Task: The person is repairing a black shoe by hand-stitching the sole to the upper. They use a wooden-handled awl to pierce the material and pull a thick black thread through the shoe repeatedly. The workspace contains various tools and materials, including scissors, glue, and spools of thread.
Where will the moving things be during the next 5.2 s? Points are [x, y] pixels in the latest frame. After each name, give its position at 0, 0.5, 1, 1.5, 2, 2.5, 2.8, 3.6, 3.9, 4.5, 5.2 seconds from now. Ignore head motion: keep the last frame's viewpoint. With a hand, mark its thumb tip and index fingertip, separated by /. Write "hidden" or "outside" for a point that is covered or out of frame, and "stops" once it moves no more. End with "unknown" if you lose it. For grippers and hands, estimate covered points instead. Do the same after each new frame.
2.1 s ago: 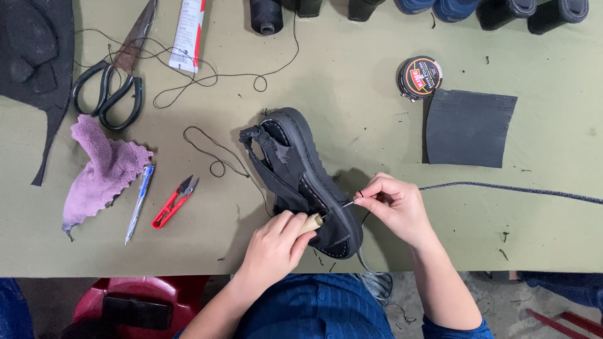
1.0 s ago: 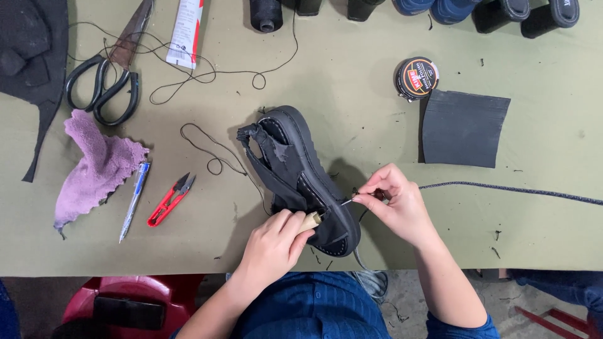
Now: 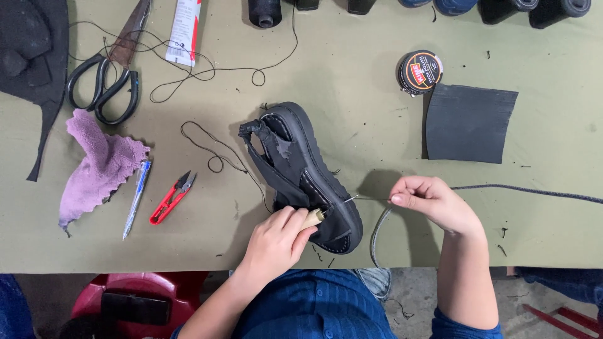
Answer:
thick black stitching thread: [372, 199] [372, 189] [368, 178] [361, 174] [361, 183] [363, 182] [361, 185] [364, 174] [372, 191] [370, 176] [375, 158]
right hand: [392, 197]/[396, 207] [396, 189]/[393, 189] [386, 167]/[387, 170] [365, 181]/[366, 175] [360, 191]/[364, 189] [362, 190]/[368, 188] [363, 190]/[376, 187] [385, 169]/[383, 161] [398, 186]/[389, 187] [394, 172]/[392, 173] [382, 159]/[381, 163]

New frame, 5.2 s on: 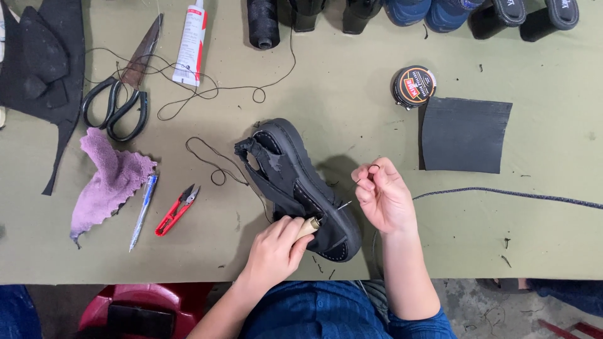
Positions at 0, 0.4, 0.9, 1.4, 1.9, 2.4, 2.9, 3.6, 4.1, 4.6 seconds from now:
thick black stitching thread: [370, 169] [356, 181] [351, 186] [352, 188] [355, 189] [358, 186] [375, 196] [363, 187] [354, 190] [353, 193]
right hand: [377, 169]/[376, 173] [359, 183]/[358, 177] [353, 192]/[353, 188] [350, 192]/[353, 193] [357, 196]/[368, 187] [371, 180]/[372, 174] [410, 188]/[410, 194] [376, 182]/[374, 183] [356, 193]/[355, 196] [356, 196]/[356, 199]

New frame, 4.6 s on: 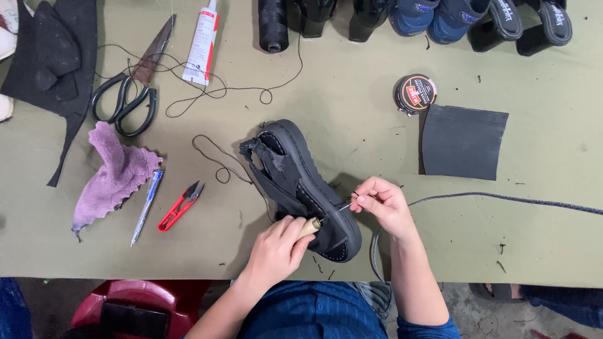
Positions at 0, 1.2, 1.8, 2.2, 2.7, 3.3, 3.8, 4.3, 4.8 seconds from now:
right hand: [357, 198]/[357, 201] [360, 203]/[368, 201] [359, 211]/[361, 209] [363, 206]/[367, 205] [358, 205]/[352, 204] [365, 213]/[347, 204] [363, 220]/[350, 207] [349, 217]/[349, 211] [351, 207]/[350, 207]

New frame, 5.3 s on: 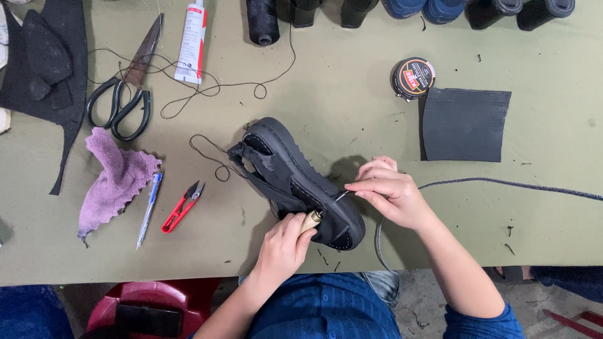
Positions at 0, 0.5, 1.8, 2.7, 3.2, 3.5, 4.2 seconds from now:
black sandal: [298, 183] [296, 183] [301, 155] [292, 156] stops
wooden-handled awl: [312, 220] [309, 226] [331, 193] [320, 188] [310, 190] stops
thick black stitching thread: [347, 189] [346, 199] [362, 152] [347, 148] [341, 150] [344, 159] [335, 145]
left hand: [311, 232]/[305, 219] [309, 238]/[303, 223] [324, 199]/[321, 176] [326, 193]/[312, 175] [316, 196]/[305, 177] [316, 198]/[307, 181] [318, 199]/[308, 181]
right hand: [358, 193]/[349, 189] [353, 204]/[347, 203] [377, 154]/[367, 157] [362, 152]/[351, 150] [353, 158]/[343, 147] [358, 158]/[348, 148] [368, 122]/[357, 96]

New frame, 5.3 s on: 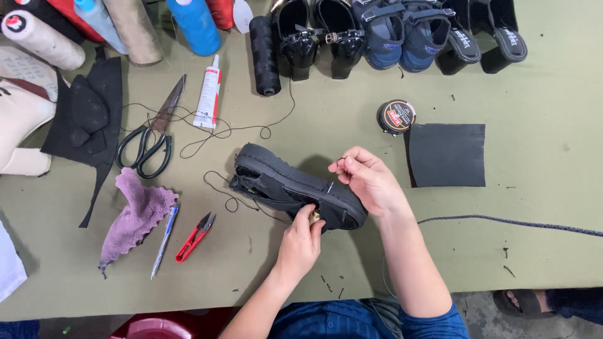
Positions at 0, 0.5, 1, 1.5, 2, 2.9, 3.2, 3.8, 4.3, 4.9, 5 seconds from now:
thick black stitching thread: [337, 168] [332, 163] [337, 164] [337, 165] [344, 170] [350, 171] [348, 166] [335, 161] [344, 161] [342, 172] [340, 175]
right hand: [345, 159]/[342, 163] [329, 168]/[330, 161] [332, 169]/[332, 160] [334, 175]/[343, 155] [358, 164]/[357, 156] [370, 159]/[368, 166] [365, 151]/[362, 155] [344, 146]/[343, 149] [344, 162]/[344, 156] [344, 179]/[347, 164] [343, 181]/[345, 169]

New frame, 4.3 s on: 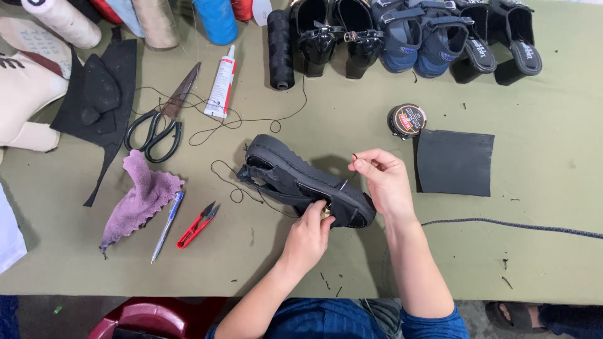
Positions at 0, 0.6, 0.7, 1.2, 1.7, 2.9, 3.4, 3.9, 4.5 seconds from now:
thick black stitching thread: [354, 160] [352, 170] [350, 173] [357, 164] [365, 167] [355, 187] [361, 167] [355, 173] [362, 162]
right hand: [355, 161]/[355, 155] [354, 178]/[357, 163] [353, 180]/[355, 168] [370, 164]/[369, 161] [385, 156]/[380, 160] [360, 185]/[359, 192] [373, 161]/[369, 166] [370, 161]/[367, 166] [371, 157]/[366, 159]

